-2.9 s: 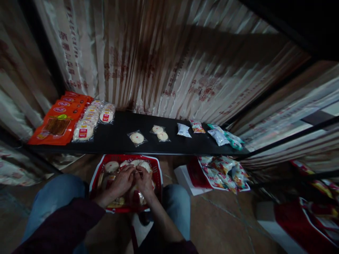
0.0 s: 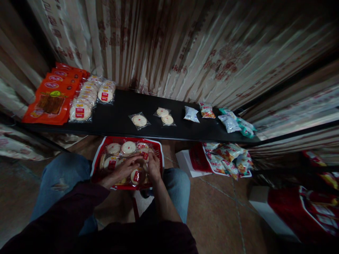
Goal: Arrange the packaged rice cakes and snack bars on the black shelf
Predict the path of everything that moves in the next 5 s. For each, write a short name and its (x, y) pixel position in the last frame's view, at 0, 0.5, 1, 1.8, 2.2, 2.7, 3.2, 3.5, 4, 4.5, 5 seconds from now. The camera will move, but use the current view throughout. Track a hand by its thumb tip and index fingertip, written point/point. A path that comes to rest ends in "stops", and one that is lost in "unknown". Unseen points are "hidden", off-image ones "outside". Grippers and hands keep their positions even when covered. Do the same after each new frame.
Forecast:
round rice cake pack with red label: (144, 157) (142, 156) (141, 156) (133, 155) (131, 155) (131, 154) (130, 151) (129, 150) (124, 152) (126, 151) (127, 152)
left hand: (139, 165)/(143, 159) (136, 160)/(137, 154) (136, 158)/(133, 153) (125, 154)/(125, 152) (123, 153)/(124, 151) (123, 155)/(124, 150) (124, 155)/(124, 152) (126, 154)/(127, 150) (118, 148)/(125, 147) (119, 149)/(127, 149) (127, 156)/(128, 151)

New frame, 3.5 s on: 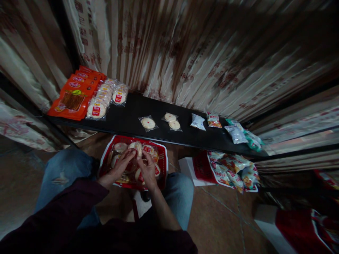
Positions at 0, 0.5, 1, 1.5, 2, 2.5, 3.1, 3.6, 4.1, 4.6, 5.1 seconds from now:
round rice cake pack with red label: (137, 150) (132, 151) (134, 151) (135, 151) (139, 152) (135, 136) (129, 115) (124, 106) (120, 101) stops
left hand: (134, 153)/(135, 150) (127, 147)/(133, 146) (129, 148)/(135, 148) (136, 155)/(136, 150) (135, 154)/(135, 151) (131, 135)/(129, 134) (122, 117)/(121, 114) (118, 110)/(118, 103) (120, 110)/(122, 101) stops
right hand: (139, 158)/(140, 151) (138, 160)/(136, 154) (138, 159)/(136, 155) (135, 163)/(138, 155) (144, 158)/(141, 154) (140, 139)/(138, 137) (132, 120)/(134, 116) (128, 111)/(129, 107) (125, 106)/(125, 103) (126, 107)/(126, 101) (125, 105)/(126, 98)

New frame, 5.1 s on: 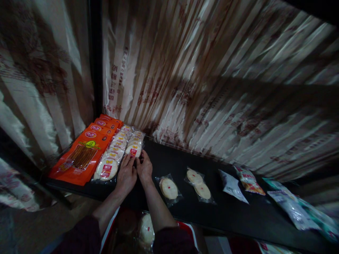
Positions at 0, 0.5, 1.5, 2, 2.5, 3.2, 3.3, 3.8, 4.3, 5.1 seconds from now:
round rice cake pack with red label: (147, 229) (147, 229) (147, 229) (147, 229) (147, 229) (147, 229) (147, 229) (147, 229) (150, 234) (150, 239)
left hand: (131, 168)/(135, 157) (131, 168)/(135, 156) (131, 169)/(137, 155) (131, 168)/(136, 155) (136, 178)/(144, 167) outside outside (142, 247)/(142, 230) (148, 249)/(148, 234) outside/(150, 240)
right hand: (137, 159)/(140, 150) (137, 158)/(139, 151) (147, 138)/(142, 137) (147, 139)/(144, 138) (146, 157)/(144, 153) outside/(155, 248) outside/(156, 251) outside/(156, 241) outside/(160, 237) outside/(155, 251)

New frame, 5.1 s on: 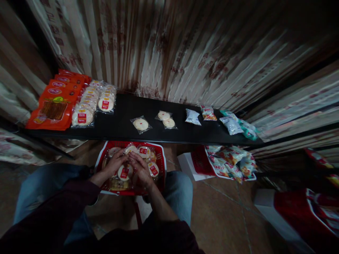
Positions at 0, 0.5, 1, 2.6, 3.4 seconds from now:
round rice cake pack with red label: (130, 151) (131, 152) (132, 154) (120, 157) (128, 156)
right hand: (133, 161)/(132, 154) (144, 154)/(144, 151) (141, 156)/(141, 151) (130, 164)/(128, 159) (130, 165)/(131, 155)

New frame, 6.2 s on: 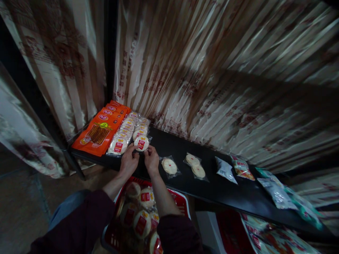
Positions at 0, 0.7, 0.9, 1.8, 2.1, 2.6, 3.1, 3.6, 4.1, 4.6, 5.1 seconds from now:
round rice cake pack with red label: hidden hidden hidden hidden hidden hidden hidden (143, 223) (149, 232) (154, 241) (152, 232)
left hand: (136, 154)/(140, 147) (140, 156)/(141, 146) (139, 155)/(140, 146) (138, 153)/(140, 145) (139, 154)/(140, 145) (139, 155)/(142, 145) (139, 155)/(142, 144) (140, 163)/(144, 155) (147, 219)/(155, 212) (142, 250)/(147, 221) (142, 219)/(145, 201)
right hand: (146, 151)/(146, 146) (146, 149)/(145, 145) (145, 148)/(144, 145) (147, 141)/(147, 138) (148, 141)/(148, 138) (153, 140)/(151, 138) (151, 135)/(148, 133) (154, 153)/(152, 148) (156, 207)/(152, 197) outside/(168, 224) (159, 229)/(156, 215)

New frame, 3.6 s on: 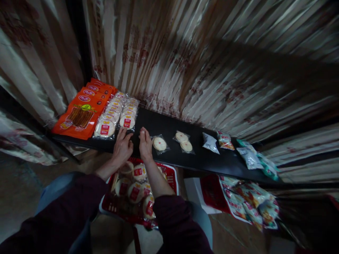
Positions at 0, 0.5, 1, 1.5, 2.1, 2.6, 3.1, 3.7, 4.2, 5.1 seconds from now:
round rice cake pack with red label: (136, 192) (142, 198) (147, 203) (145, 197) (151, 206) (149, 196) (145, 200) stops
round rice cake pack with red label: (150, 207) (150, 207) hidden hidden hidden (163, 206) (150, 190) (143, 185) (140, 183) (139, 190)
round rice cake pack with red label: (139, 172) (139, 172) (139, 172) (139, 172) (139, 172) (139, 172) (139, 172) (155, 172) (152, 172) (149, 175)
left hand: (130, 142)/(134, 135) (139, 189)/(146, 182) (137, 211)/(140, 190) (135, 189)/(137, 175) (144, 203)/(151, 188) (143, 197)/(147, 185) (133, 179)/(137, 174) (132, 176)/(134, 166) (134, 176)/(132, 168) (138, 185)/(138, 176)
right hand: (143, 132)/(142, 128) (147, 178)/(143, 171) (151, 213)/(159, 190) (150, 195)/(148, 184) (164, 204)/(164, 204) (163, 203)/(162, 203) (152, 187)/(152, 189) (167, 178)/(166, 175) (152, 183)/(153, 176) (152, 186)/(150, 180)

